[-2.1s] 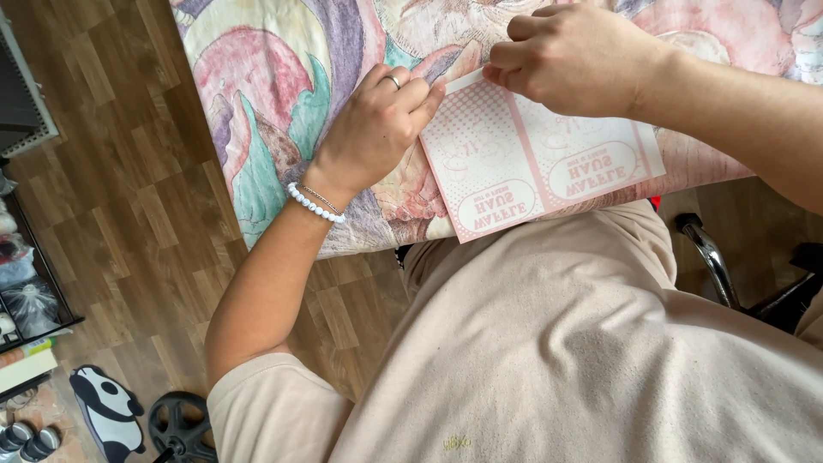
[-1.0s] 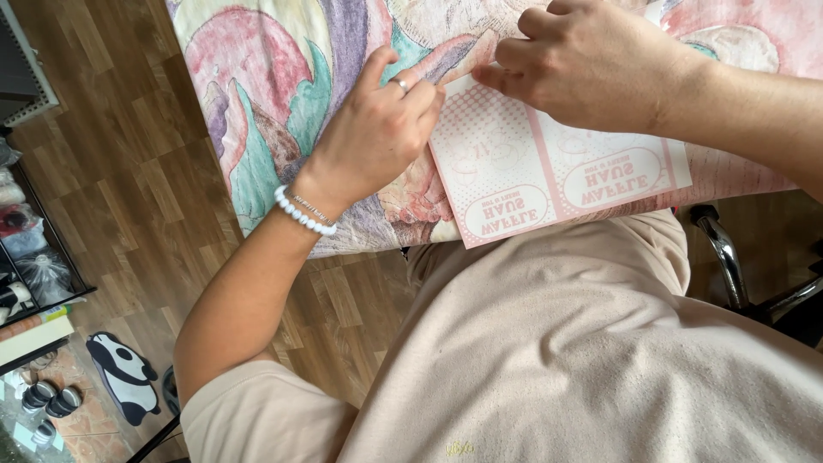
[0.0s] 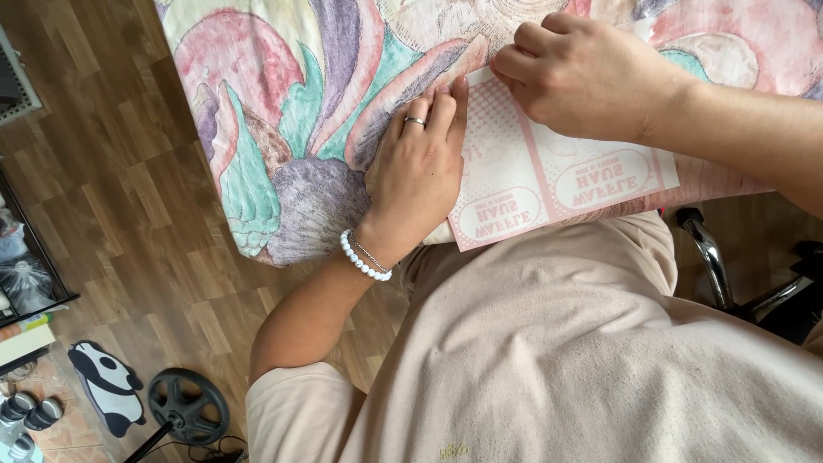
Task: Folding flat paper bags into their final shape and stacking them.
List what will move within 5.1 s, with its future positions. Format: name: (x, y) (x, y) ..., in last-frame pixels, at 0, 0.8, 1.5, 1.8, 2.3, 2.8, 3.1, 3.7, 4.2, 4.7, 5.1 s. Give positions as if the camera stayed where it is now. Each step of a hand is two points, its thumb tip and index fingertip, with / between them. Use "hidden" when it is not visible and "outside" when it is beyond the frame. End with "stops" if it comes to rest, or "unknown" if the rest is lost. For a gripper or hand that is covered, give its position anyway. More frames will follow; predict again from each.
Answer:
left hand: (448, 134)/(461, 81) (466, 118)/(483, 78) (473, 125)/(494, 67) (477, 119)/(494, 63) (480, 123)/(492, 68) (481, 111)/(495, 66) (486, 116)/(518, 52) (487, 116)/(518, 55) (513, 91)/(547, 25) (520, 96)/(542, 40) (523, 94)/(551, 36)
right hand: (530, 65)/(552, 89) (524, 53)/(547, 63) (544, 48)/(561, 58) (545, 47)/(558, 57) (551, 42)/(567, 63) (562, 38)/(577, 43) (580, 25)/(588, 36) (587, 29)/(600, 49) (607, 29)/(591, 23) (604, 20)/(617, 35) (616, 18)/(616, 33)

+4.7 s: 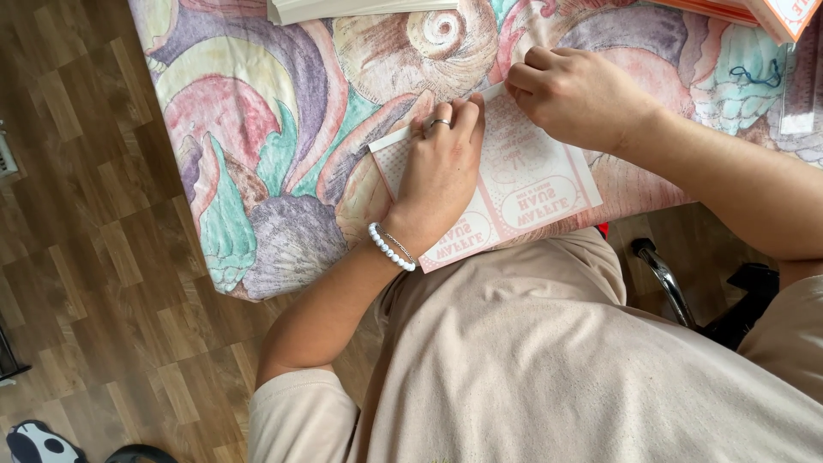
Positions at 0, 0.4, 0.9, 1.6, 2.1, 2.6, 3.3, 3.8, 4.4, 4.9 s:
orange-and-white printed paper bag sheet: (481, 176) (481, 175) (482, 177) (480, 176) (483, 167) (483, 169) (473, 117) (465, 122) (482, 140) (499, 254)
left hand: (463, 139)/(474, 96) (466, 138)/(482, 93) (468, 134)/(501, 88) (467, 132)/(492, 89) (461, 107)/(485, 76) (463, 119)/(464, 88) (391, 170)/(393, 132) (376, 169)/(378, 132) (389, 175)/(400, 161) (388, 189)/(409, 213)
right hand: (521, 81)/(533, 92) (529, 79)/(531, 90) (547, 68)/(562, 88) (531, 88)/(518, 77) (579, 54)/(549, 60) (622, 114)/(648, 60) (516, 134)/(536, 70) (497, 121)/(523, 66) (513, 128)/(550, 71) (720, 232)/(603, 74)

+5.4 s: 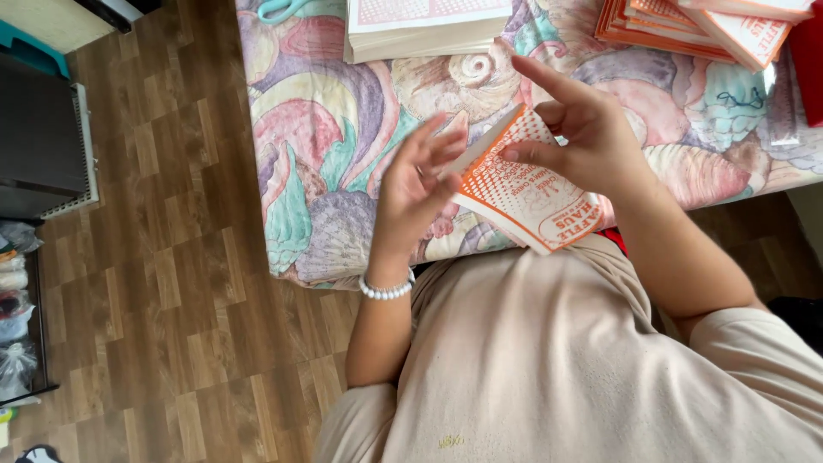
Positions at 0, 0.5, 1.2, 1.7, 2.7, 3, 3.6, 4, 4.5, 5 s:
orange-and-white printed paper bag sheet: (527, 184) (527, 188) (506, 207) (498, 205) (499, 227) (500, 223) (489, 198) (485, 203) (532, 180) (486, 144)
left hand: (462, 175)/(441, 114) (495, 182)/(488, 161) (479, 182)/(473, 157) (469, 183)/(452, 162) (473, 202)/(462, 199) (457, 197)/(446, 194) (446, 159)/(433, 133) (456, 155)/(451, 145) (451, 135)/(443, 120) (402, 129)/(393, 120)
right hand: (504, 156)/(515, 56) (524, 169)/(532, 145) (527, 170)/(528, 156) (512, 170)/(517, 156) (536, 197)/(527, 144) (541, 170)/(543, 152) (516, 129)/(528, 125) (537, 153)/(532, 141) (640, 88)/(576, 107) (568, 103)/(560, 70)

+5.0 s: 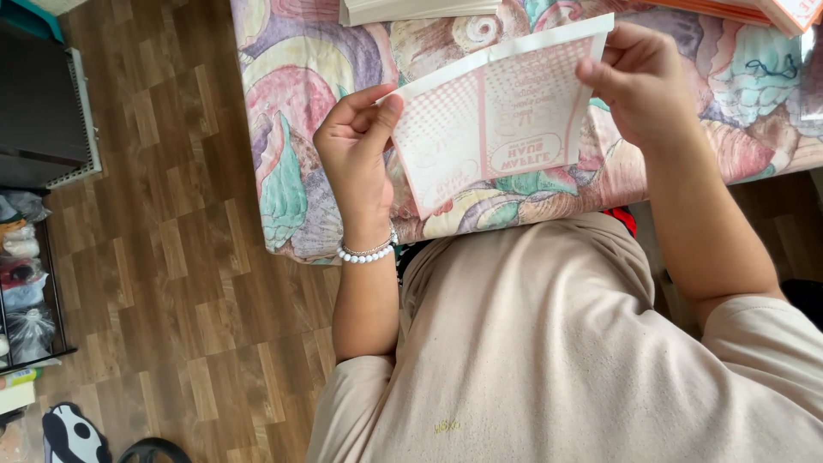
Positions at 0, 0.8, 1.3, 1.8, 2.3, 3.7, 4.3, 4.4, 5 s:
orange-and-white printed paper bag sheet: (489, 118) (510, 135) (513, 147) (466, 76) (472, 75) (537, 154) (516, 136) stops
left hand: (397, 102)/(389, 92) (452, 135)/(446, 104) (455, 98)/(449, 69) (378, 68)/(382, 64) (378, 66)/(395, 80) (433, 126)/(448, 134) (417, 89)/(424, 79) (420, 91)/(425, 81) (415, 90)/(431, 70)
right hand: (580, 72)/(573, 36) (524, 63)/(563, 83) (481, 66)/(510, 72) (549, 56)/outside (509, 33)/(531, 20) (417, 98)/(426, 67) (426, 100)/(422, 94) (425, 100)/(426, 93) (480, 64)/(470, 73)

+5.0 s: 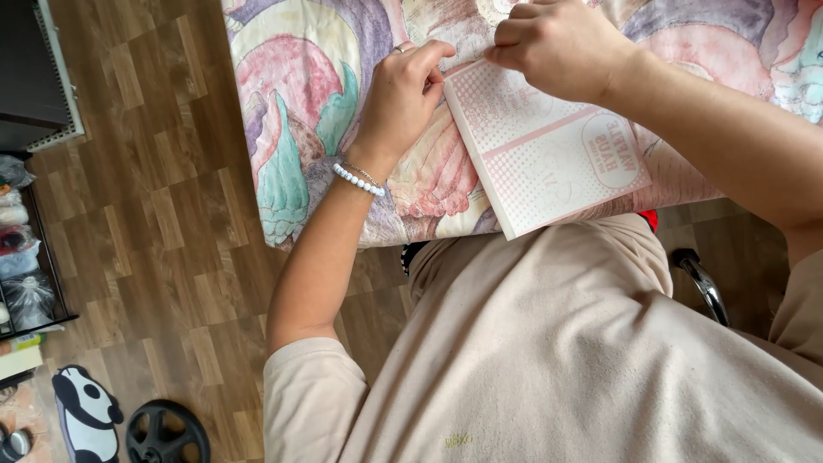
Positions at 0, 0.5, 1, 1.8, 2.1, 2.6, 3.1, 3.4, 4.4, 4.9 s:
left hand: (432, 76)/(453, 54) (446, 84)/(441, 98) (447, 88)/(450, 75) (441, 114)/(453, 64) (451, 110)/(456, 73) (449, 113)/(466, 65) (457, 105)/(470, 66) (470, 110)/(499, 54) (490, 93)/(511, 38) (484, 91)/(517, 37)
right hand: (509, 47)/(495, 56) (493, 73)/(464, 73) (493, 73)/(463, 75) (501, 65)/(512, 71) (504, 64)/(517, 74) (519, 45)/(541, 51) (540, 41)/(548, 61) (540, 49)/(542, 50) (553, 37)/(556, 34) unknown

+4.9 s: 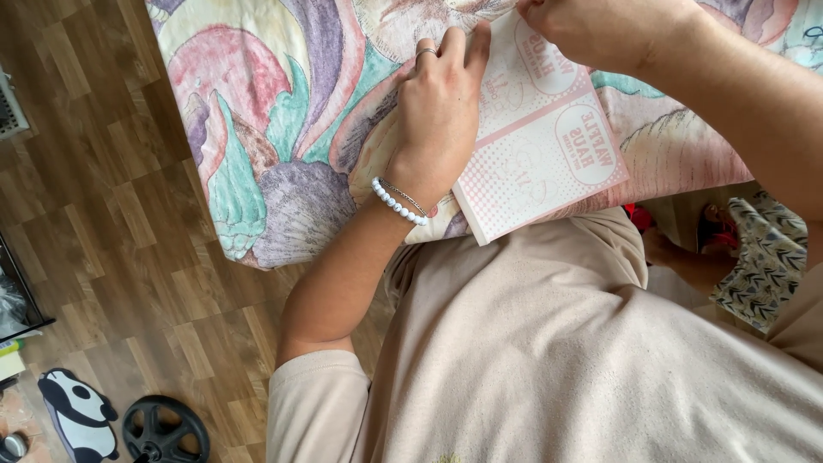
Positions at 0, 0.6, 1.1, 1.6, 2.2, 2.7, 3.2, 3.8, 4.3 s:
orange-and-white printed paper bag sheet: (525, 123) (530, 120) (515, 120) (533, 95) (567, 78) (558, 119) (571, 200) (552, 182) (519, 185)
left hand: (449, 82)/(481, 22) (459, 77)/(486, 18) (471, 47)/(461, 7) (528, 58)/outside (446, 132)/(451, 89) (424, 119)/(436, 97) (488, 126)/(507, 158) (489, 165)/(482, 143) (481, 142)/(493, 127)

